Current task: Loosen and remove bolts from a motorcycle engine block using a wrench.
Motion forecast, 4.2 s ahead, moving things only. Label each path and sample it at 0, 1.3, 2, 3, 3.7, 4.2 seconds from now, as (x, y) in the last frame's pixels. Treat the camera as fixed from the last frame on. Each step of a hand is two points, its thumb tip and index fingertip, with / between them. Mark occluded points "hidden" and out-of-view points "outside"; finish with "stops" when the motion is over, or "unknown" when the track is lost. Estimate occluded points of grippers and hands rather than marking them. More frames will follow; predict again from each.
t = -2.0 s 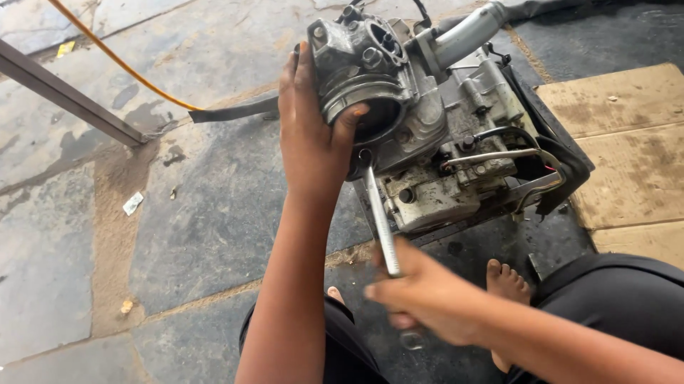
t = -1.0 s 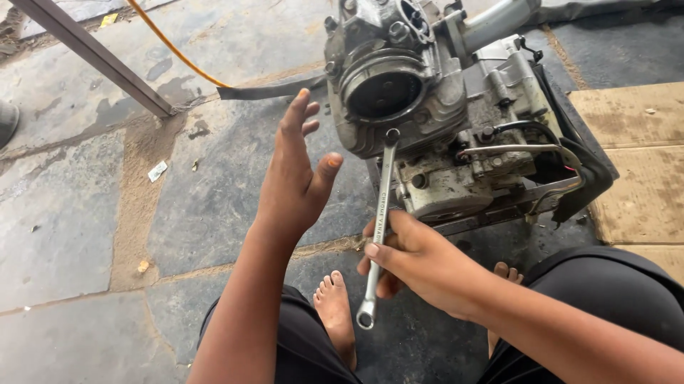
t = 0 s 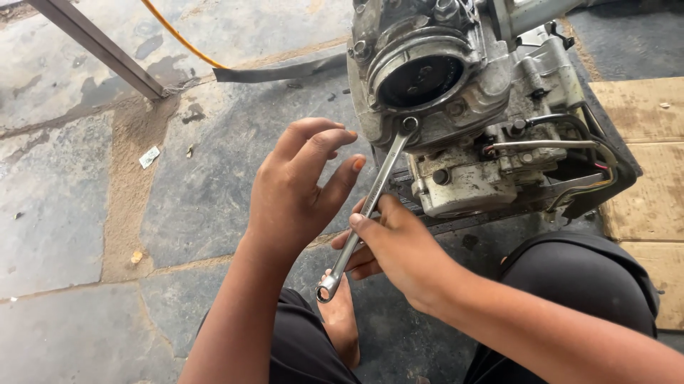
silver double-ended ring wrench: (369, 207) (451, 222) (512, 225) (461, 226) (364, 204) (366, 194)
left hand: (363, 161)/(351, 137) (417, 95)/(344, 30) (410, 131)/(406, 111) (388, 106)/(364, 103) (329, 145)/(317, 136) (335, 167)/(325, 156)
right hand: (356, 212)/(352, 216) (459, 192)/(447, 236) (514, 218)/(497, 237) (466, 223)/(440, 219) (360, 223)/(358, 183) (362, 201)/(364, 176)

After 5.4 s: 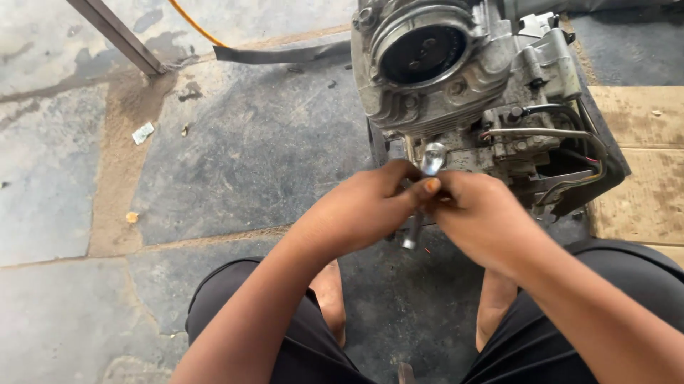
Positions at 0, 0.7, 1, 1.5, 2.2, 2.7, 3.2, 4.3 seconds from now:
silver double-ended ring wrench: (421, 197) (358, 142) (365, 159) (485, 178) (465, 155) (393, 129) (407, 137) (549, 183)
grimy hex-head bolt: (410, 102) (413, 102) (410, 95) hidden hidden (419, 90) (419, 90) hidden
grimy hex-head bolt: (457, 89) (457, 89) (457, 89) (440, 88) (460, 82) (458, 82) (461, 77) hidden
left hand: (438, 190)/(413, 190) (348, 154)/(337, 161) (367, 147)/(368, 175) (478, 154)/(506, 182) (468, 158)/(459, 164) (404, 121)/(390, 123) (421, 118)/(400, 139) (452, 86)/(444, 75)
right hand: (428, 195)/(424, 194) (365, 129)/(362, 137) (377, 123)/(367, 137) (448, 117)/(444, 144) (478, 161)/(471, 149) (457, 215)/(449, 195) (429, 205)/(418, 203) (533, 227)/(535, 254)

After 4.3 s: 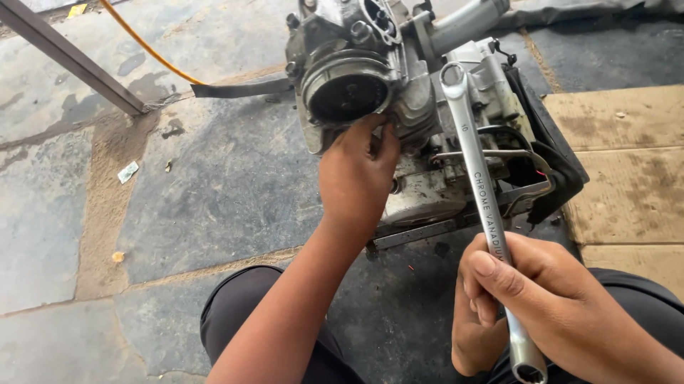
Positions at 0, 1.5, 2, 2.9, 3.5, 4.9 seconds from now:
silver double-ended ring wrench: (488, 213) (465, 190) (466, 144) (420, 143) (400, 157) (402, 153)
left hand: (391, 130)/(383, 119) (374, 130)/(384, 106) (384, 134)/(392, 109) (400, 136)/(397, 126) (392, 144)/(398, 123) (399, 145)/(394, 117)
right hand: (477, 258)/(484, 284) (463, 226)/(466, 256) (445, 158)/(430, 157) (408, 152)/(410, 172) (394, 167)/(405, 183) (397, 168)/(416, 183)

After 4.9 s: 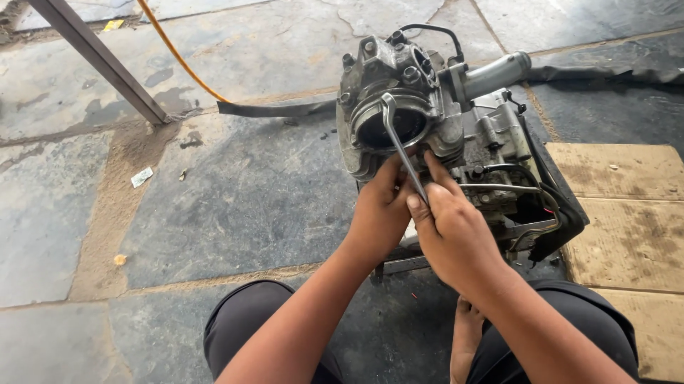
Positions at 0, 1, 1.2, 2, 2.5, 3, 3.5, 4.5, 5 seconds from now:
silver double-ended ring wrench: (417, 185) (410, 196) (408, 194) (409, 193) (408, 188) (411, 188) (409, 191) stops
left hand: (414, 177)/(411, 152) (407, 187)/(406, 155) (407, 185)/(404, 148) (409, 193)/(410, 156) (413, 191)/(410, 153) (415, 188)/(410, 152) stops

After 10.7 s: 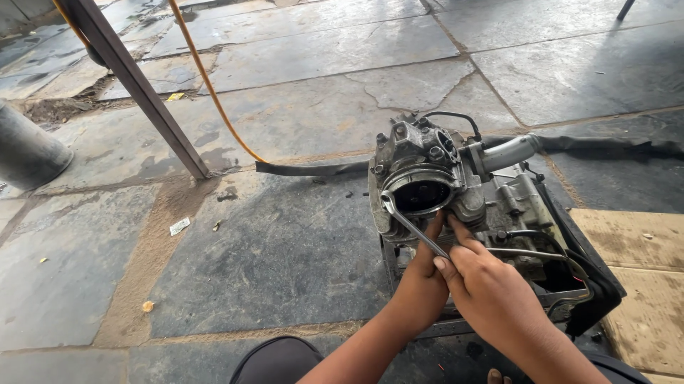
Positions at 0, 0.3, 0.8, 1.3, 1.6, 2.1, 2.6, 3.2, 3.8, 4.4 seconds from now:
silver double-ended ring wrench: (439, 252) (434, 256) (435, 266) (435, 264) (433, 260) (432, 261) (433, 257) (434, 256) stops
left hand: (455, 258)/(437, 215) (450, 264)/(430, 214) (447, 277)/(430, 216) (440, 274)/(431, 220) (446, 273)/(433, 217) stops
right hand: (438, 262)/(459, 274) (436, 269)/(455, 279) (436, 276)/(458, 287) (433, 274)/(459, 285) (432, 272)/(457, 286) (431, 272)/(456, 283) (433, 270)/(454, 280) (434, 267)/(456, 279) (437, 270)/(463, 284) (441, 268)/(464, 279)

